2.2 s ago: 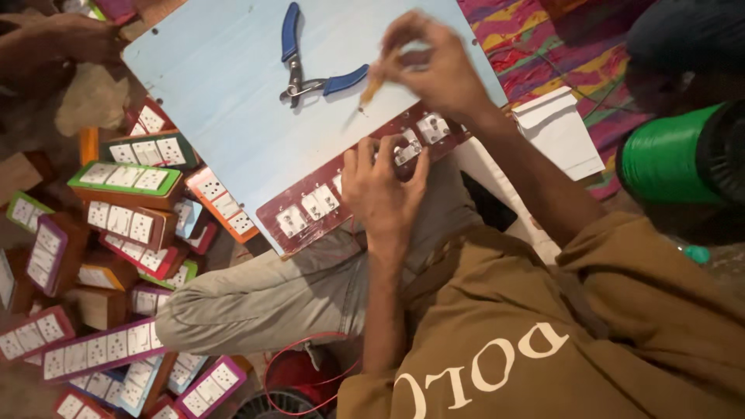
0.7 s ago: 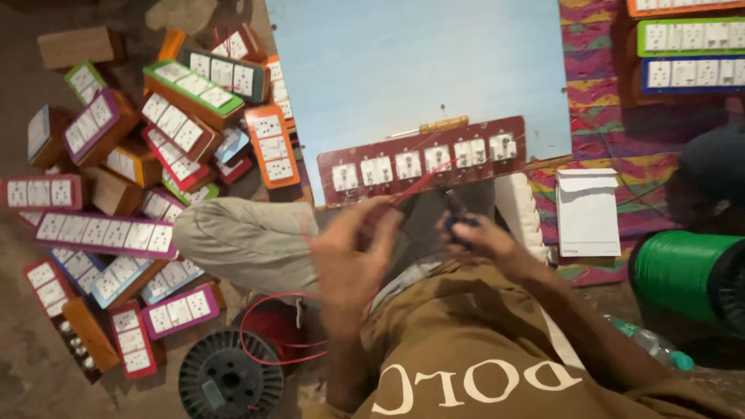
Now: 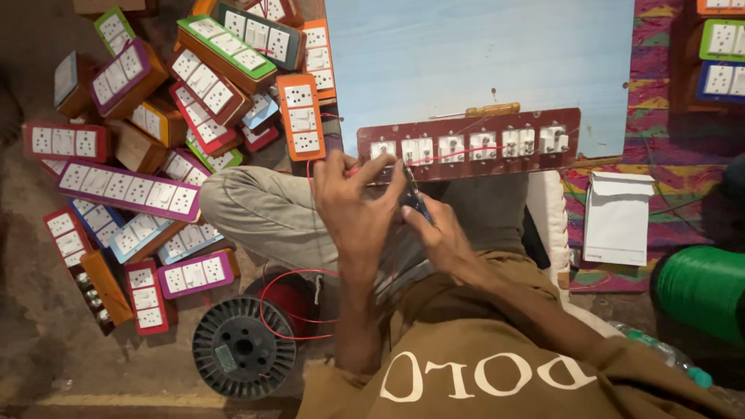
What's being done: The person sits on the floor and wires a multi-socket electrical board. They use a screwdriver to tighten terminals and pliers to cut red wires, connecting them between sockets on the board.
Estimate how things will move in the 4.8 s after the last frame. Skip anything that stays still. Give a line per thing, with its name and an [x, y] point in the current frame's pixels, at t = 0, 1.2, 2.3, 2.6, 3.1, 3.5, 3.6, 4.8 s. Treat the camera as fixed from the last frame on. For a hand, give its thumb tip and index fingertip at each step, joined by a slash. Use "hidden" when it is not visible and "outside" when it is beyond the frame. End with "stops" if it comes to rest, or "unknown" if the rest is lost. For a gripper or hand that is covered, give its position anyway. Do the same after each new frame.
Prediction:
blue-handled pliers: [414, 198] [521, 178] [529, 179] [561, 118] [512, 46] stops
long red wire: [300, 305] [309, 310] [300, 301] [304, 310] [299, 311] [299, 313] [298, 311] [278, 316]
left hand: [397, 170]/[387, 161] [481, 163]/[479, 153] [514, 156]/[473, 166] [482, 145]/[467, 161] [482, 142]/[465, 156] [487, 143]/[476, 145] [486, 143]/[484, 143] [503, 143]/[498, 142]
right hand: [406, 209]/[404, 201] [497, 189]/[527, 148] [525, 206]/[507, 176] [526, 149]/[575, 85] [535, 415]/[556, 414] [495, 313]/[503, 317] [465, 287]/[471, 286] [577, 99]/[561, 74]

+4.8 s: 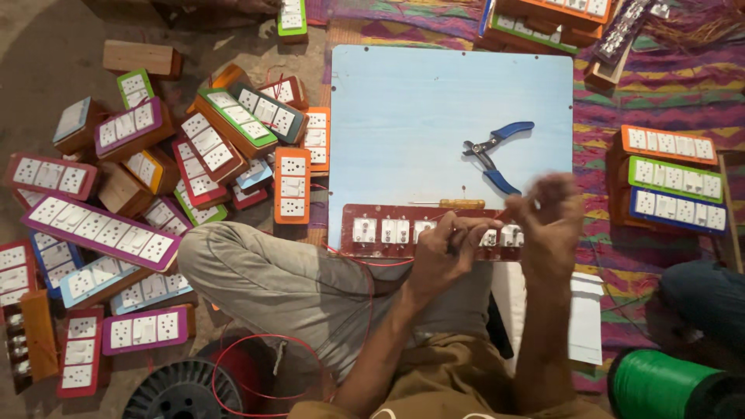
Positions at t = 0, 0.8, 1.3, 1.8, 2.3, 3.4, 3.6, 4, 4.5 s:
yellow-handled screwdriver: [452, 204] [452, 204] [452, 204] [452, 204] [452, 204] [452, 204] [452, 204] [445, 200] [567, 209]
long red wire: [265, 372] [260, 378] [260, 381] [257, 380] [255, 381] [259, 381] [258, 382] [253, 384] [263, 370]
left hand: [482, 228]/[478, 226] [479, 225]/[476, 219] [493, 238]/[469, 230] [465, 234]/[460, 227] [475, 235]/[465, 239] [477, 243]/[477, 233] [445, 230]/[433, 224] [357, 217]/[343, 217] [410, 234]/[392, 217]
right hand: [540, 201]/[527, 181] [497, 219]/[497, 215] [499, 214]/[508, 211] [507, 240]/[501, 223] [526, 246]/[526, 240] [550, 220]/[544, 229] [482, 207]/[473, 197] [438, 199]/[435, 196] [535, 206]/[562, 185]

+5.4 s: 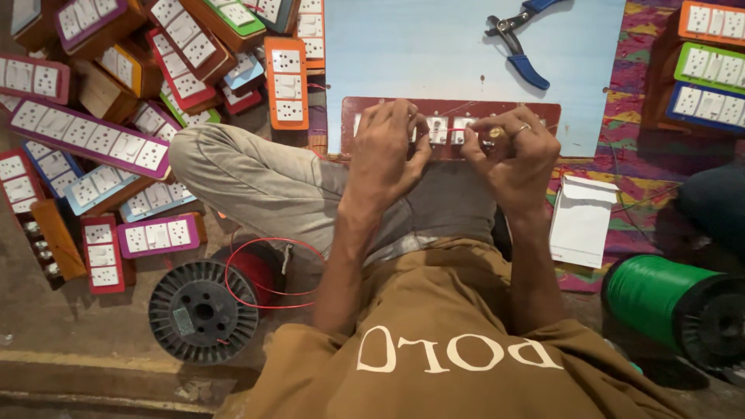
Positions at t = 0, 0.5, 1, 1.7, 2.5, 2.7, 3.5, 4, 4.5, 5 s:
yellow-handled screwdriver: [495, 135] [484, 136] [470, 137] [470, 137] [424, 120] [410, 120] [403, 135] [396, 128] [398, 124] [409, 133]
maroon multi-socket board: [451, 129] [450, 127] [450, 129] [450, 129] [458, 131] [455, 131] [455, 138] stops
left hand: [424, 136]/[413, 116] [420, 133]/[409, 112] [418, 136]/[408, 118] [401, 138]/[392, 119] [411, 138]/[394, 114] [404, 136]/[390, 115] [398, 140]/[387, 120] [399, 148]/[386, 125] [396, 145]/[385, 132] [399, 147]/[386, 132]
right hand: [469, 131]/[478, 123] [462, 132]/[469, 123] [448, 136]/[454, 122] [446, 136]/[452, 122] [419, 118]/[435, 91] [416, 125]/[411, 119] [415, 147]/[392, 127] [397, 146]/[387, 122] [405, 136]/[391, 123] [405, 154]/[395, 130]

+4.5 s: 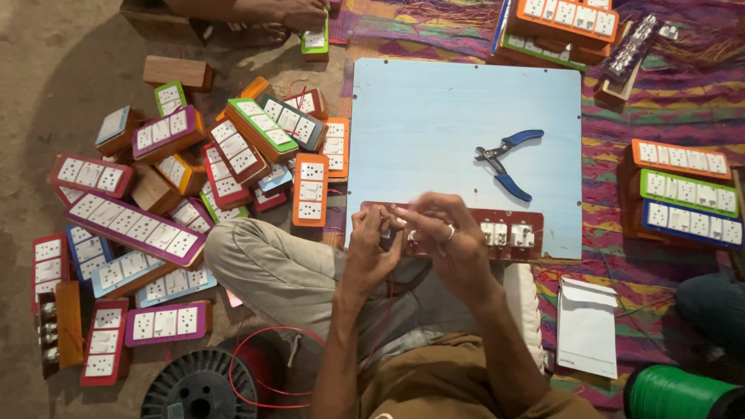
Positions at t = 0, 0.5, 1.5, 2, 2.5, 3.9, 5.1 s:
yellow-handled screwdriver: [410, 219] [415, 226] [480, 225] [447, 225] [441, 231] [530, 233] [550, 242]
maroon multi-socket board: [452, 232] [453, 229] [459, 229] [456, 226] [455, 225] [441, 222] [433, 221]
long red wire: [277, 365] [277, 365] [277, 365] [277, 365] [277, 365] [277, 365] [299, 359]
left hand: [402, 234]/[393, 224] [405, 235]/[394, 224] [433, 240]/[421, 224] [425, 231]/[406, 228] [425, 232]/[411, 225] [415, 228]/[406, 220] [503, 234]/[495, 227]
right hand: [414, 228]/[404, 218] [413, 242]/[406, 223] [477, 221]/[488, 207] [452, 223]/[449, 213] [443, 234]/[435, 221] [512, 224]/[529, 203] [521, 244]/[533, 240]

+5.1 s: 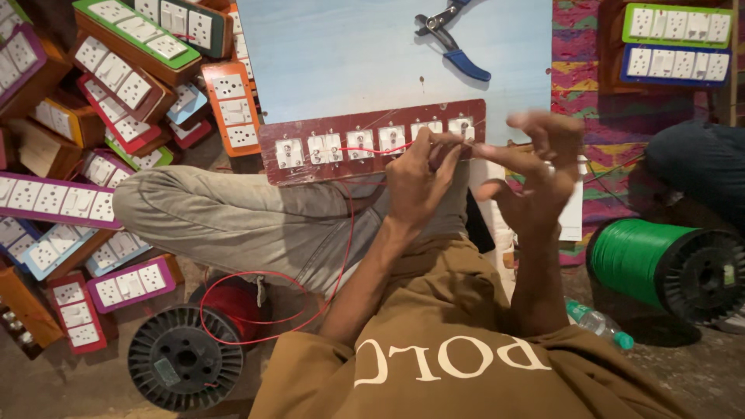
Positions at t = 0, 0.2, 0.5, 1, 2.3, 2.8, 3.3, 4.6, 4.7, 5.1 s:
blue-handled pliers: [446, 33] [446, 33] [446, 33] [446, 33] [446, 33] [446, 33] [448, 30] [449, 199] [453, 197] [470, 183]
yellow-handled screwdriver: [512, 151] [499, 163] [511, 161] [490, 151] [487, 151] [546, 129] [415, 100] stops
long red wire: [261, 307] [264, 307] [266, 305] [260, 309] [258, 312] [258, 313] [253, 320] [259, 306] stops
left hand: [460, 146]/[450, 138] [463, 149]/[450, 139] [431, 168]/[429, 156] [443, 168]/[447, 146] [439, 161]/[457, 131] [460, 151]/[456, 141] [464, 145]/[455, 122] [425, 165]/[423, 151] [428, 171]/[427, 157] [433, 160]/[415, 167]
right hand: [476, 160]/[488, 155] [482, 160]/[483, 148] [489, 178]/[493, 160] [503, 154]/[498, 151] [482, 158]/[510, 131] [522, 123]/[558, 106] [444, 65]/outside [427, 203]/[436, 176] [437, 200]/[448, 172] [451, 195]/[458, 177]

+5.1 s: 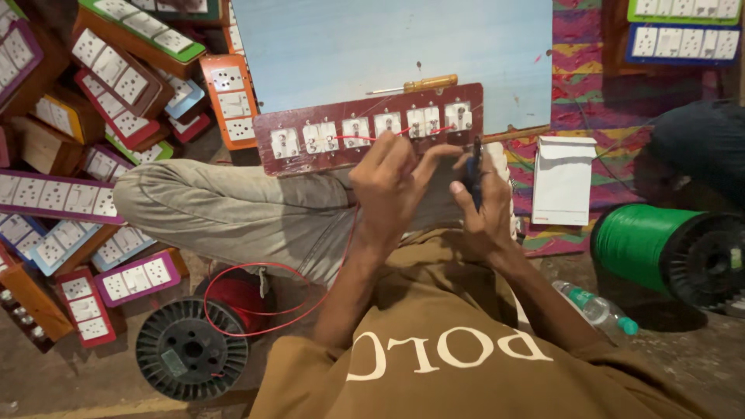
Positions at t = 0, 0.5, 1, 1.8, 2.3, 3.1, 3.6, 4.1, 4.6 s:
blue-handled pliers: [475, 172] [482, 153] [493, 143] [430, 4] stops
yellow-handled screwdriver: [418, 85] [418, 85] [418, 85] [435, 86] [524, 108] [469, 148] [466, 148] [500, 109] [479, 118]
long red wire: [264, 298] [263, 305] [249, 293] [248, 313] [258, 297] stops
left hand: [436, 149]/[417, 157] [446, 127]/[442, 120] [475, 134]/[453, 119] [449, 132]/[430, 132] [432, 126]/[429, 119] [431, 135]/[431, 124] [429, 136]/[431, 121] [448, 136]/[431, 126] [449, 130]/[433, 125]
right hand: [456, 185]/[463, 166] [464, 171]/[485, 118] [491, 159]/[501, 129] [437, 85]/[430, 78] [518, 107]/[511, 99] [450, 139]/[469, 141] [459, 138]/[455, 127] [513, 100]/[531, 76] [482, 119]/[483, 104]

